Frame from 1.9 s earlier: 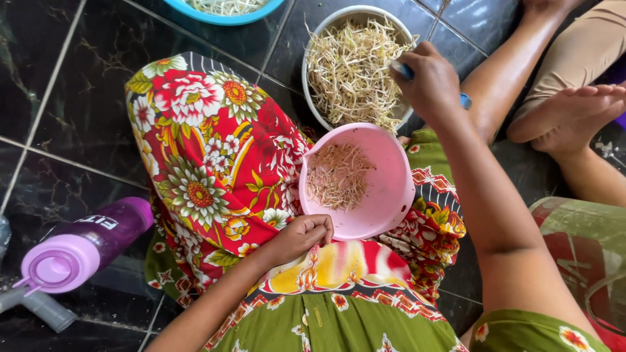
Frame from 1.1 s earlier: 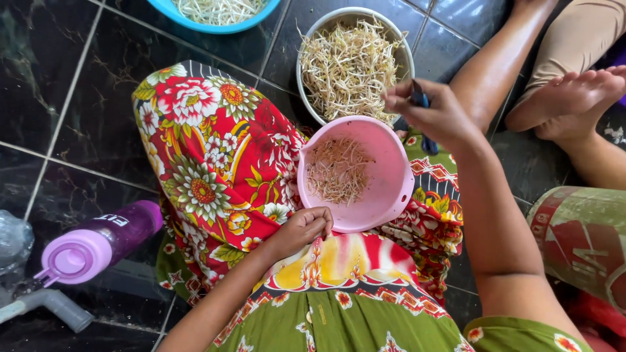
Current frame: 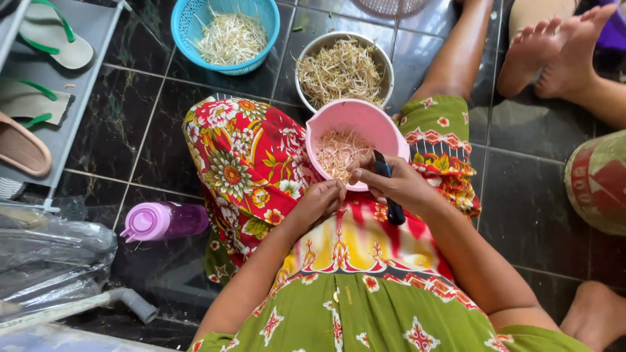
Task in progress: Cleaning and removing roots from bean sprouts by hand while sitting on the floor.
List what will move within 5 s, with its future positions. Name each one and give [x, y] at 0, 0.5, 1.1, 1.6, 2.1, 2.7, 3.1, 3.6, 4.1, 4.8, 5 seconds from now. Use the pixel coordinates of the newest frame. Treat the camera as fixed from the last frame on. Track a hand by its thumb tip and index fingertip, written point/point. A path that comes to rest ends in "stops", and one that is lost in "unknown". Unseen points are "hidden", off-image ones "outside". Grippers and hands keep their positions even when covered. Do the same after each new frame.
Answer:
small blue knife with dark handle: [387, 186] [392, 190] [389, 184] [392, 177] [392, 173] [391, 169] [391, 166] [385, 163] [368, 175] [324, 94] [372, 134]
left hand: [341, 191]/[345, 197] [348, 187]/[354, 191] [351, 181]/[355, 186] [348, 185]/[352, 191] [349, 185]/[353, 192] [351, 187]/[352, 194] [348, 187]/[350, 194] [342, 185]/[345, 191] [342, 191]/[349, 193] [334, 196]/[335, 205] [340, 198]/[341, 205]
right hand: [358, 175]/[355, 172] [361, 180]/[360, 174] [357, 189]/[356, 181] [375, 177]/[374, 162] [383, 171]/[368, 152] [378, 163]/[368, 158] [376, 173]/[379, 168] [377, 168]/[374, 155] [345, 195]/[344, 187] [321, 102]/[322, 103] [352, 136]/[348, 133]

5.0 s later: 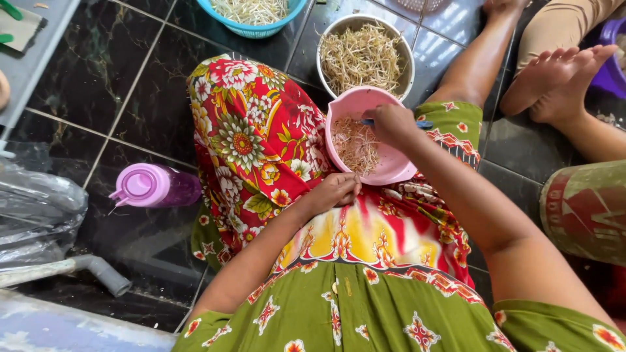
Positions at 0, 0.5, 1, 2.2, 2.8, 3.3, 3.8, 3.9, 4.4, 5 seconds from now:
small blue knife with dark handle: [393, 123] [388, 125] [387, 119] outside [390, 139] [395, 124] [394, 130] [399, 130] [433, 153] [388, 91]
right hand: [372, 123]/[367, 119] [386, 130]/[386, 123] [386, 126]/[384, 121] [342, 1]/outside [374, 141]/[373, 139] [385, 134]/[381, 129] [376, 131]/[372, 123] [379, 134]/[376, 126] [407, 153]/[400, 145] [380, 96]/[374, 94]

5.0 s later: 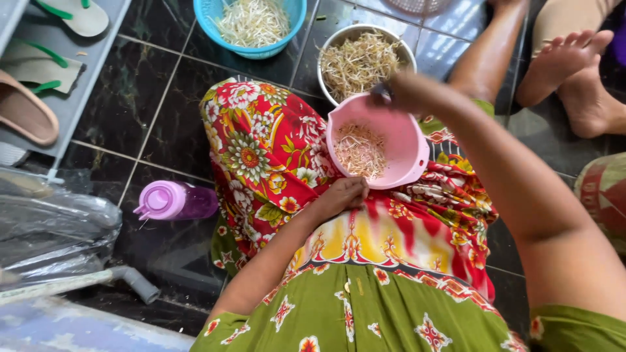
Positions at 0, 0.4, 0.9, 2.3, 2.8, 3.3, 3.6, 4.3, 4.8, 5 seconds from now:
small blue knife with dark handle: [381, 93] [343, 85] [436, 140] [406, 147] [415, 147] [406, 145] [437, 166] [380, 211] [372, 195] [373, 199]
right hand: [374, 98]/[369, 97] [334, 96]/[327, 88] [438, 109]/[432, 102] [386, 152]/[382, 142] [396, 143]/[390, 138] [395, 153]/[394, 142] [414, 150]/[402, 137] [382, 221]/[365, 199] [386, 207]/[367, 205] [383, 215]/[368, 197]

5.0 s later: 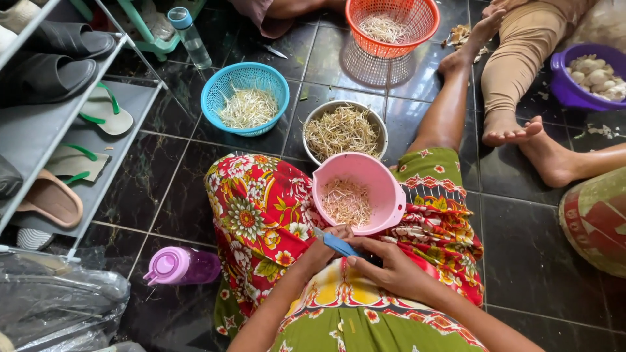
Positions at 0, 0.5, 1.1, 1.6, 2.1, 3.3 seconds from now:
small blue knife with dark handle: [344, 247] [363, 170] [355, 186] [352, 175] [355, 196] [354, 210]
right hand: [353, 260]/[340, 246] [366, 180]/[361, 163] [366, 194]/[354, 183] [365, 181]/[355, 177] [363, 203]/[352, 190] [357, 221]/[354, 210]

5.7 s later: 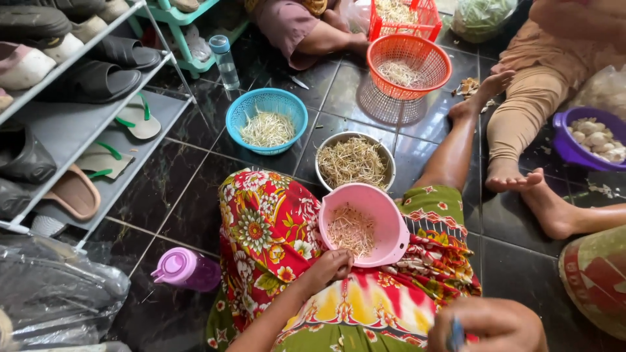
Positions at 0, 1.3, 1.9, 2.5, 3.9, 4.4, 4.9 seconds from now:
small blue knife with dark handle: [456, 333] [374, 243] [370, 246] [389, 237] [391, 208] [412, 233] [369, 234]
right hand: [453, 348]/outside [371, 254]/[377, 254] [373, 261]/[375, 255] [381, 250]/[378, 242] [395, 217]/[389, 195] [412, 242]/[409, 218] [369, 242]/[362, 224]

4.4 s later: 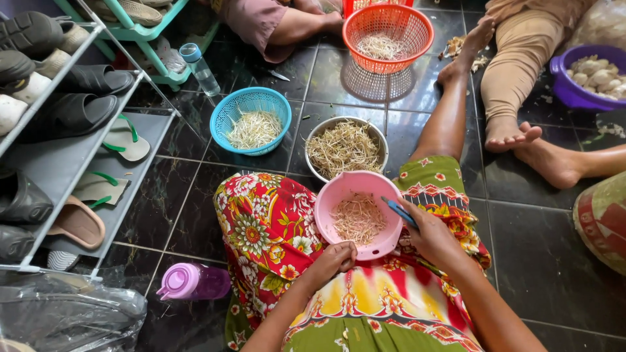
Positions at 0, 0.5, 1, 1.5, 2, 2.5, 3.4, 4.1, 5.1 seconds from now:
small blue knife with dark handle: [402, 214] [359, 223] [363, 231] [371, 158] [345, 162] [322, 167] [347, 145] [356, 142] [361, 137]
left hand: [353, 251]/[354, 260] [354, 254]/[357, 261] [351, 253]/[354, 261] [347, 256]/[351, 265] [344, 260]/[348, 267] [345, 263]/[348, 273] [342, 259]/[344, 267] [342, 254]/[344, 263] [347, 256]/[348, 264]
right hand: [403, 224]/[396, 199] [360, 231]/[351, 214] [364, 244]/[349, 230] [361, 174]/[354, 166] [340, 172]/[334, 165] [327, 178]/[333, 175] [343, 155]/[347, 156] [357, 153]/[358, 153] [351, 147]/[354, 148]

